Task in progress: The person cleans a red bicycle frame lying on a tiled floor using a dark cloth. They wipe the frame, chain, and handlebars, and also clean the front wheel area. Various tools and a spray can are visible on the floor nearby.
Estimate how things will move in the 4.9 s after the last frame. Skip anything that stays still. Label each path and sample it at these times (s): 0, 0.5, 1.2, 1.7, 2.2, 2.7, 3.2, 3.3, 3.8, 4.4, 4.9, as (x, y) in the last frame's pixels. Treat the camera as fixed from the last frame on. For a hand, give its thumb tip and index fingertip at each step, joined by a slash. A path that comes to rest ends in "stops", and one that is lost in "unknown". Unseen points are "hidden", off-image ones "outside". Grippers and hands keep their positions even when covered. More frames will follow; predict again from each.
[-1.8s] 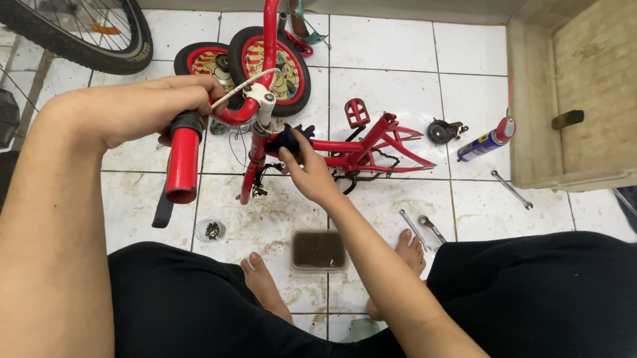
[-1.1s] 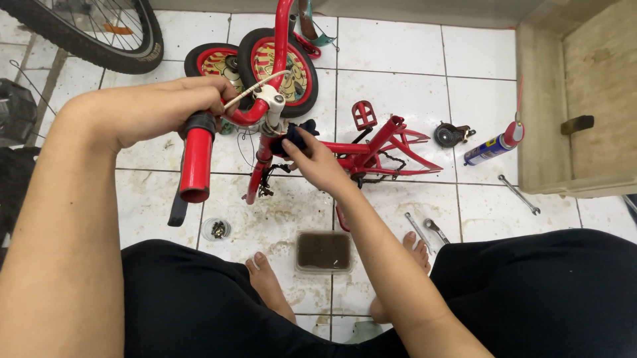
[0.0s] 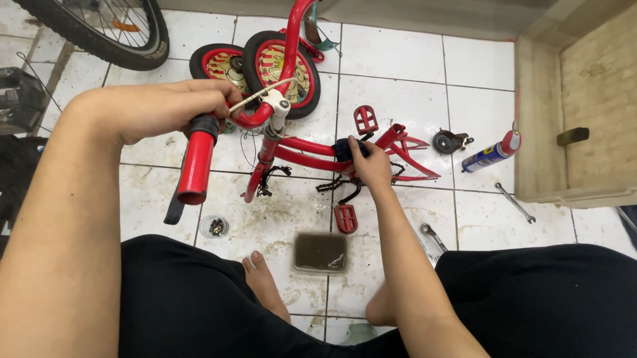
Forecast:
dark cloth: (346, 149) (307, 146) (311, 146) (292, 140) (343, 153) (344, 141) (329, 143) (332, 142) (340, 154) (349, 140) (343, 141)
red bicycle frame with handlebars: (332, 155) (334, 155) (334, 149) (328, 146) (324, 144) (319, 134) (311, 140) (312, 143) (325, 161) (329, 136) (328, 134)
left hand: (220, 108)/(221, 120) (215, 108)/(217, 117) (226, 97)/(227, 113) (248, 107)/(240, 125) (221, 97)/(224, 116) (215, 115)/(217, 130) (229, 118)/(242, 115) (225, 119)/(250, 119) (237, 135)/(244, 139) (261, 133)/(261, 128) (275, 121)/(273, 120)
right hand: (350, 138)/(350, 151) (311, 150)/(314, 138) (319, 158)/(314, 133) (287, 153)/(294, 124) (349, 150)/(346, 145) (346, 142)/(347, 132) (330, 140)/(331, 136) (334, 138)/(333, 137) (346, 146)/(343, 144) (355, 135)/(356, 133) (351, 133)/(351, 130)

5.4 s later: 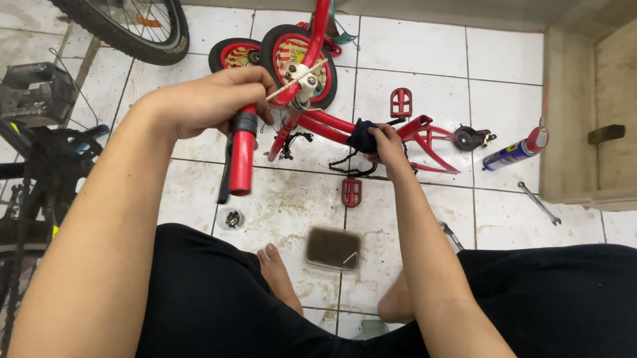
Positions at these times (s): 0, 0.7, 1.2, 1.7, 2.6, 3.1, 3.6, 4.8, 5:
dark cloth: (363, 136) (367, 134) (332, 132) (327, 139) (353, 143) (357, 145) (358, 145) (345, 140) (331, 138)
red bicycle frame with handlebars: (354, 133) (358, 127) (354, 114) (353, 114) (358, 116) stops
left hand: (260, 104)/(268, 101) (220, 78)/(249, 48) (239, 67)/(258, 23) (239, 85)/(260, 41) (250, 73)/(265, 37) (252, 74)/(262, 47) (252, 83)/(262, 55) (250, 90)/(265, 62) (252, 90)/(265, 60)
right hand: (372, 128)/(370, 129) (376, 120)/(371, 126) (334, 130)/(334, 125) (319, 141)/(322, 125) (351, 137)/(352, 130) (359, 140)/(363, 129) (354, 150)/(368, 131) (338, 144)/(341, 129) (329, 137)/(329, 128)

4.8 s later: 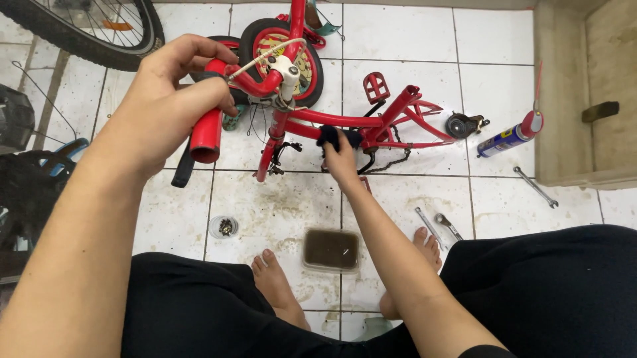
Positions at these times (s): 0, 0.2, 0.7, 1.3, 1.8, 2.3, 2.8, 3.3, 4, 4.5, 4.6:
dark cloth: (335, 138) (320, 136) (322, 137) (311, 133) (318, 135) (318, 138) (316, 138) (325, 151) (301, 131) (344, 139) (347, 140)
left hand: (222, 101)/(236, 68) (223, 102)/(236, 66) (220, 97)/(237, 66) (223, 92)/(238, 61) (225, 91)/(237, 63) (220, 92)/(234, 65) (213, 93)/(231, 62) (215, 94)/(231, 63) (211, 85)/(229, 57) (211, 89)/(230, 59) (212, 91)/(229, 60)
right hand: (328, 143)/(330, 126) (318, 136)/(318, 126) (320, 139)/(319, 126) (307, 135)/(307, 122) (317, 137)/(314, 126) (317, 139)/(316, 122) (308, 146)/(313, 121) (318, 148)/(325, 147) (304, 138)/(309, 125) (350, 133)/(357, 134) (350, 135)/(356, 135)

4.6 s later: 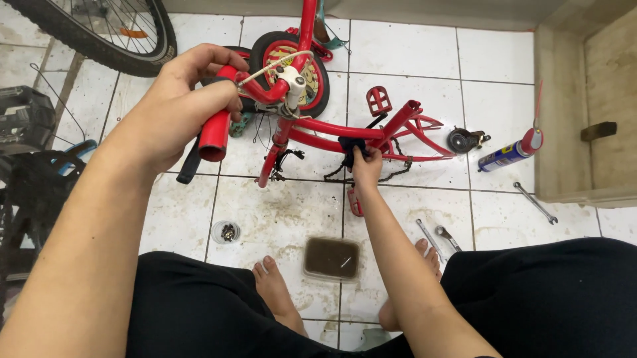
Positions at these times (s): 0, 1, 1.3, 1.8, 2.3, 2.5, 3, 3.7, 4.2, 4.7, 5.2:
dark cloth: (351, 150) (347, 151) (318, 150) (350, 152) (329, 148) (354, 150) (328, 152) (349, 151) (313, 123) (318, 123) (401, 99)
red bicycle frame with handlebars: (344, 136) (348, 135) (350, 135) (341, 135) (339, 133) (340, 135) (339, 135) (345, 138) (350, 135) (344, 139) (339, 151)
left hand: (231, 100)/(248, 71) (230, 97)/(246, 70) (245, 111)/(259, 83) (212, 101)/(238, 75) (213, 90)/(241, 68) (213, 88)/(240, 70) (219, 92)/(241, 61) (215, 84)/(244, 68) (218, 79)/(247, 63) (220, 83)/(244, 69) (205, 77)/(231, 59)
right hand: (354, 146)/(360, 146) (352, 160)/(359, 142) (306, 156)/(319, 137) (351, 160)/(354, 144) (333, 157)/(335, 142) (360, 159)/(362, 147) (334, 156)/(330, 142) (355, 161)/(357, 145) (317, 147)/(312, 125) (316, 145)/(312, 122) (424, 98)/(407, 87)

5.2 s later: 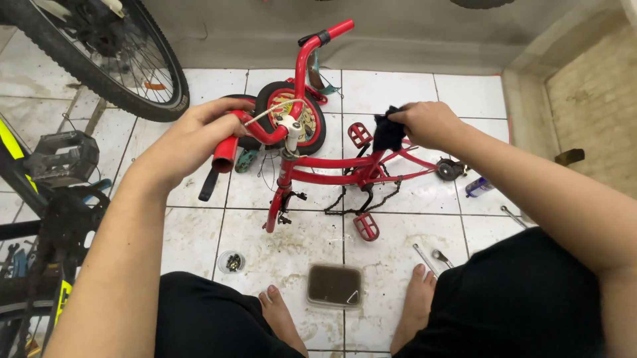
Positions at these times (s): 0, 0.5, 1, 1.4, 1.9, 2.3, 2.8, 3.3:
dark cloth: (388, 131) (381, 143) (378, 145) (377, 138) (371, 146) (371, 149) (371, 151) (374, 155)
left hand: (235, 112)/(252, 100) (258, 121)/(246, 99) (289, 161)/(276, 139) (413, 144)/(401, 123) (275, 277)/(266, 278) (315, 289)/(301, 280) unknown
right hand: (408, 130)/(393, 122) (387, 141)/(379, 131) (378, 145)/(383, 136) (374, 143)/(380, 133) (377, 147)/(373, 135) (380, 151)/(372, 143) (379, 153)/(373, 143) (384, 156)/(372, 144)

